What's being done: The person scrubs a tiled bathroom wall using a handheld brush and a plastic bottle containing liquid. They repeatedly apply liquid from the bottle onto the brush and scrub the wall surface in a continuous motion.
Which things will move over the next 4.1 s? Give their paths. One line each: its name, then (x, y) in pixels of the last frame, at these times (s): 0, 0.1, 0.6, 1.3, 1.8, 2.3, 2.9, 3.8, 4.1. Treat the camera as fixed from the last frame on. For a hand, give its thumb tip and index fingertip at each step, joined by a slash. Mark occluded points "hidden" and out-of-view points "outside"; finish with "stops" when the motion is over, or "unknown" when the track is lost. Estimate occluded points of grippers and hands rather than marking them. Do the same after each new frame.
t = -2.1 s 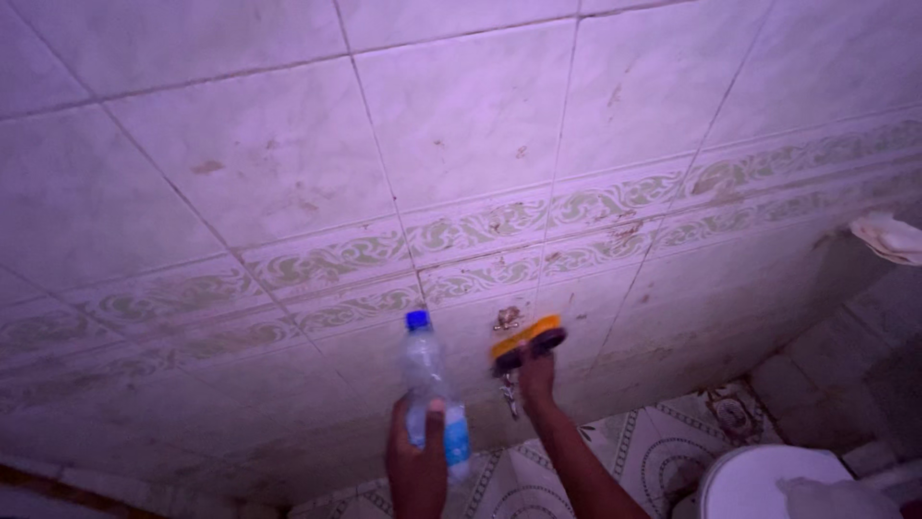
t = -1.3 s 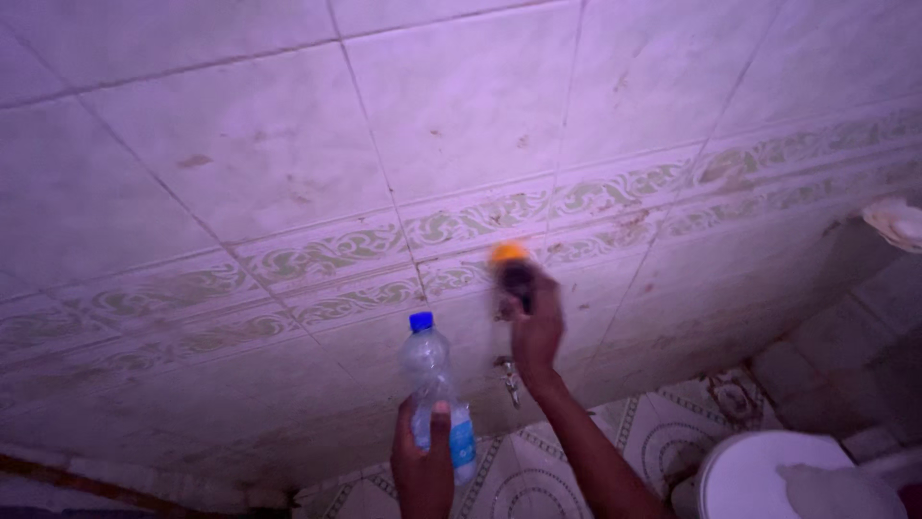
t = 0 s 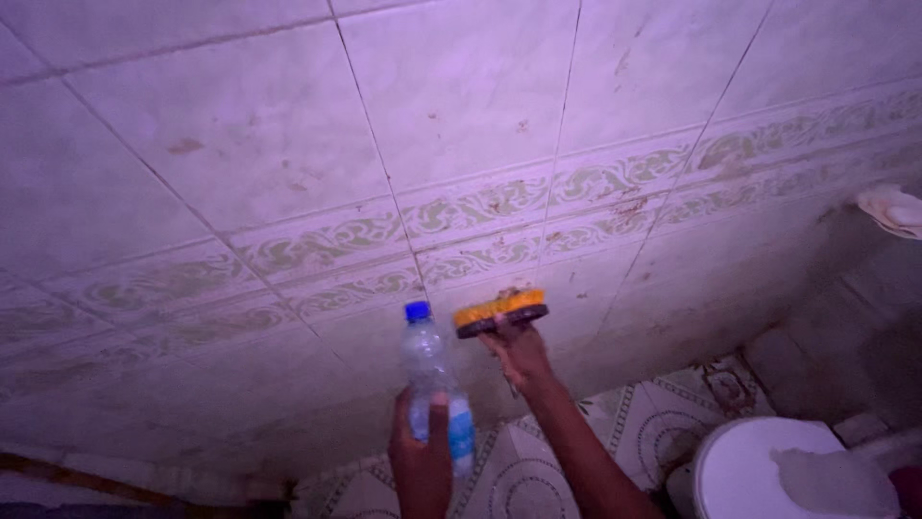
clear plastic bottle with blue cap: (432, 386) (433, 386) (427, 389) (427, 396) (446, 376) (452, 388) (436, 385) (420, 388) (436, 387)
scrub brush with orange bristles: (500, 311) (520, 307) (535, 302) (518, 312) (501, 302) (495, 325) (486, 321) (542, 316) (515, 301)
left hand: (437, 401)/(420, 387) (436, 401)/(417, 387) (431, 403)/(420, 393) (433, 405)/(421, 393) (451, 390)/(435, 376) (455, 399)/(439, 386) (441, 396)/(429, 384) (425, 400)/(413, 387) (442, 398)/(424, 384)
right hand: (503, 317)/(505, 302) (512, 314)/(514, 297) (534, 309)/(532, 299) (515, 313)/(530, 307) (512, 314)/(509, 289) (483, 330)/(486, 322) (496, 318)/(481, 316) (537, 331)/(547, 304) (509, 323)/(527, 295)

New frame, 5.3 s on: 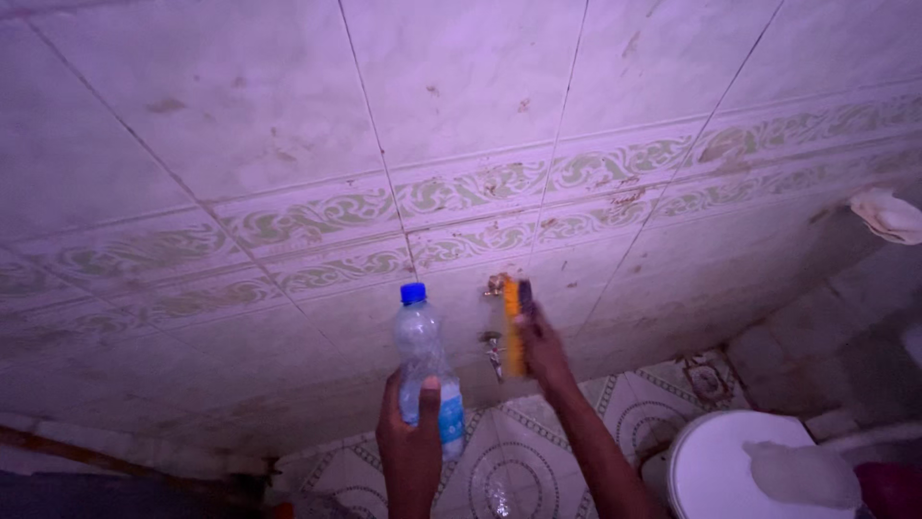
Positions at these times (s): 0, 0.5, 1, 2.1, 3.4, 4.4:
clear plastic bottle with blue cap: (426, 368) (424, 369) (431, 372) (426, 381) (451, 387) (450, 281)
scrub brush with orange bristles: (519, 326) (531, 297) (518, 299) (514, 315) (510, 316) (486, 334)
left hand: (431, 383)/(415, 369) (428, 380)/(414, 368) (434, 384)/(417, 372) (430, 388)/(410, 376) (470, 423)/(433, 394) (435, 295)/(432, 275)
right hand: (523, 317)/(523, 304) (522, 326)/(528, 290) (513, 321)/(524, 283) (494, 334)/(535, 300) (501, 334)/(527, 292) (489, 320)/(484, 316)

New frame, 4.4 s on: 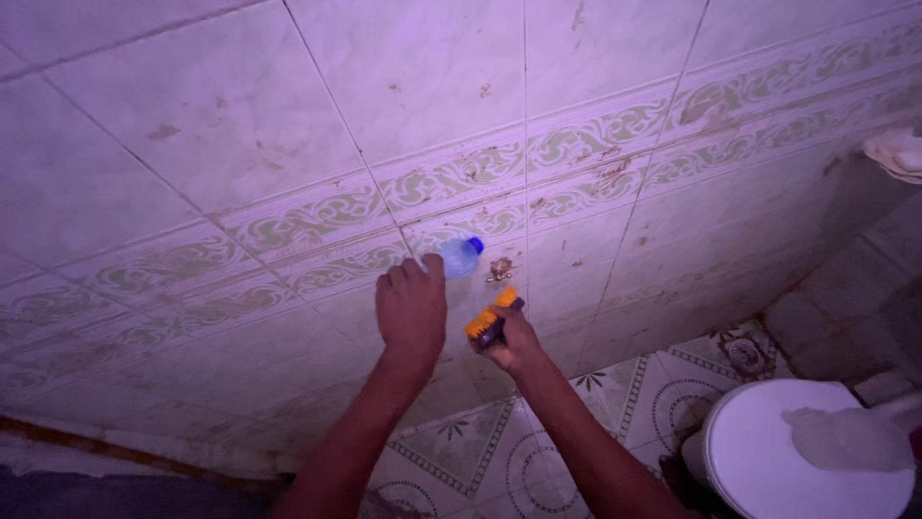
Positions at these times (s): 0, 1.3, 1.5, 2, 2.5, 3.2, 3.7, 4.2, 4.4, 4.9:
clear plastic bottle with blue cap: (441, 264) (432, 336) (432, 357) (429, 352) (403, 358) (426, 348) (438, 344) (427, 353) (411, 355) (422, 353)
scrub brush with orange bristles: (494, 319) (500, 299) (496, 297) (491, 291) (559, 275) (553, 309) (497, 285) (496, 294) (510, 291) (526, 237)
left hand: (427, 279)/(423, 260) (434, 365)/(406, 349) (436, 381)/(407, 367) (437, 383)/(403, 372) (418, 388)/(382, 375) (422, 376)/(399, 354) (438, 369)/(411, 358) (430, 378)/(401, 368) (419, 380)/(390, 370) (425, 378)/(399, 368)
right hand: (495, 305)/(491, 302) (509, 289)/(499, 284) (512, 288)/(501, 280) (496, 289)/(494, 278) (548, 300)/(563, 265) (538, 306)/(572, 288) (502, 316)/(513, 276) (485, 305)/(528, 298) (492, 291)/(539, 290) (500, 270)/(544, 233)

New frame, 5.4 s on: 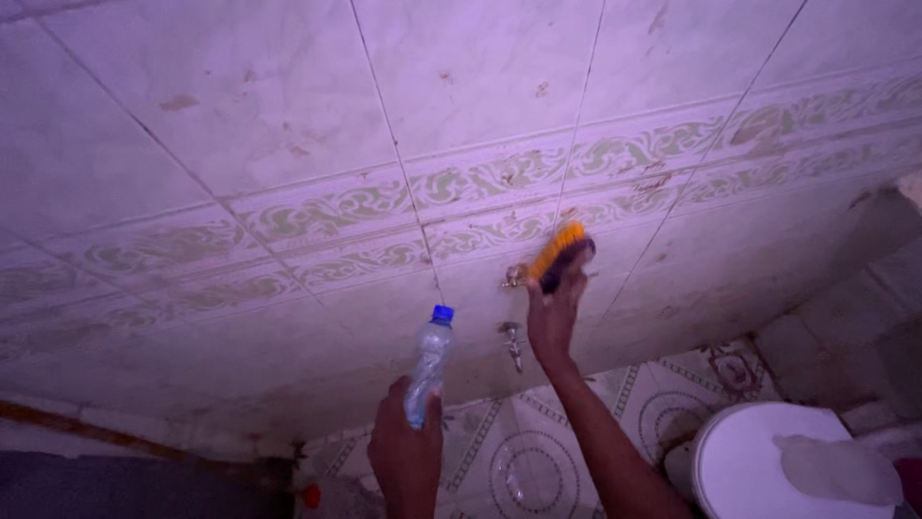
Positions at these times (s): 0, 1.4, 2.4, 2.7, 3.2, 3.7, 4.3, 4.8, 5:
clear plastic bottle with blue cap: (429, 366) (417, 394) (414, 381) (424, 375) (427, 369) (423, 372) (361, 416) (407, 393) (395, 390)
scrub brush with orange bristles: (562, 257) (535, 266) (513, 279) (533, 276) (538, 264) (505, 290) (543, 264) (497, 307) (443, 330)
left hand: (435, 392)/(405, 379) (427, 423)/(398, 412) (424, 410)/(398, 400) (433, 404)/(406, 393) (436, 395)/(407, 384) (431, 399)/(400, 389) (376, 447)/(348, 437) (411, 416)/(382, 407) (404, 415)/(379, 409)
right hand: (527, 286)/(581, 253) (554, 289)/(523, 276) (483, 300)/(542, 285) (496, 295)/(554, 288) (520, 299)/(561, 262) (475, 301)/(533, 286) (516, 263)/(576, 257) (457, 314)/(477, 297) (444, 313)/(431, 315)

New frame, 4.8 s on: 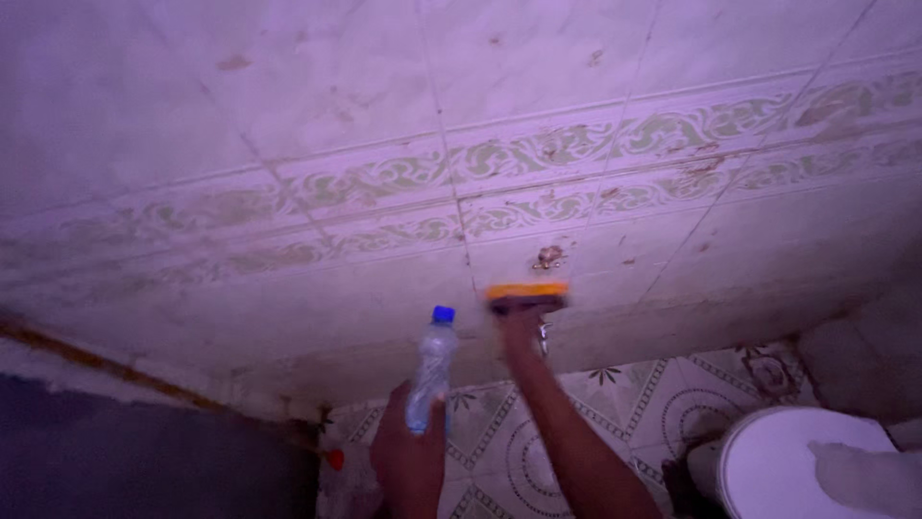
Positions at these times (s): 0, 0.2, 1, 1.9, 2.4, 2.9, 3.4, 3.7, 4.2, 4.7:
clear plastic bottle with blue cap: (432, 371) (420, 367) (410, 358) (421, 359) (422, 355) (416, 356) (411, 368) (397, 374) (406, 379) (429, 370)
scrub brush with orange bristles: (526, 298) (469, 316) (499, 289) (580, 308) (628, 248) (460, 281) (479, 281) (516, 192) (597, 273) (493, 287)
left hand: (435, 394)/(407, 381) (427, 392)/(403, 383) (417, 386)/(395, 377) (427, 386)/(407, 374) (429, 378)/(410, 370) (422, 380)/(399, 369) (419, 390)/(395, 379) (407, 398)/(387, 387) (414, 400)/(386, 391) (441, 387)/(412, 381)
right hand: (485, 301)/(507, 286) (472, 299)/(459, 299) (496, 279)/(491, 274) (558, 305)/(599, 308) (595, 257)/(629, 256) (477, 288)/(473, 276) (463, 285)/(491, 269) (499, 227)/(542, 195) (596, 257)/(622, 259) (517, 303)/(500, 283)

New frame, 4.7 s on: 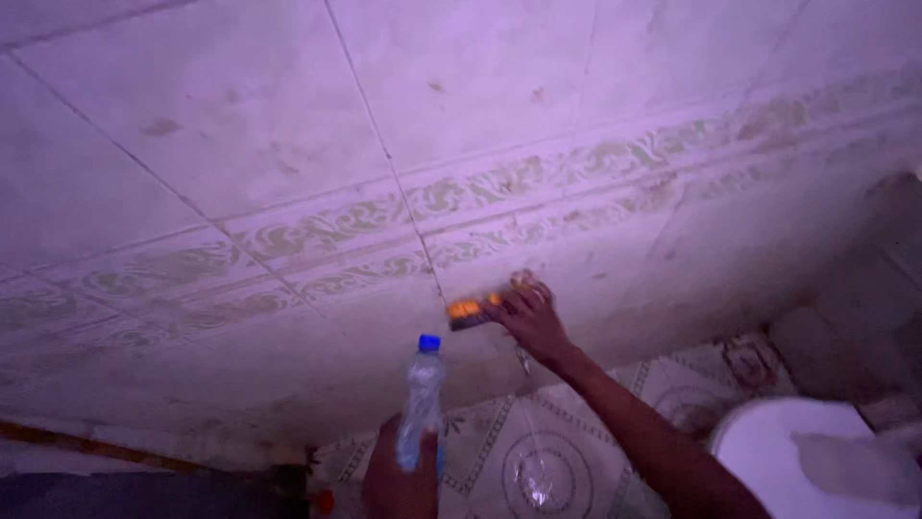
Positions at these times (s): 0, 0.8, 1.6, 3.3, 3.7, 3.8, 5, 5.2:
clear plastic bottle with blue cap: (422, 402) (406, 400) (439, 395) (414, 409) (415, 403) (417, 406) (446, 413) (440, 402)
scrub brush with orange bristles: (483, 308) (594, 295) (594, 297) (464, 292) (523, 310) (540, 307) (564, 332) (608, 251)
left hand: (435, 420)/(405, 414) (417, 425)/(391, 415) (449, 418)/(420, 408) (421, 436)/(396, 425) (425, 430)/(404, 421) (425, 430)/(403, 421) (447, 426)/(417, 412) (446, 431)/(422, 419)
right hand: (508, 323)/(490, 304) (580, 292)/(605, 284) (605, 273)/(601, 267) (465, 291)/(467, 284) (515, 305)/(520, 302) (527, 301)/(536, 297) (561, 322)/(578, 312) (580, 271)/(611, 259)

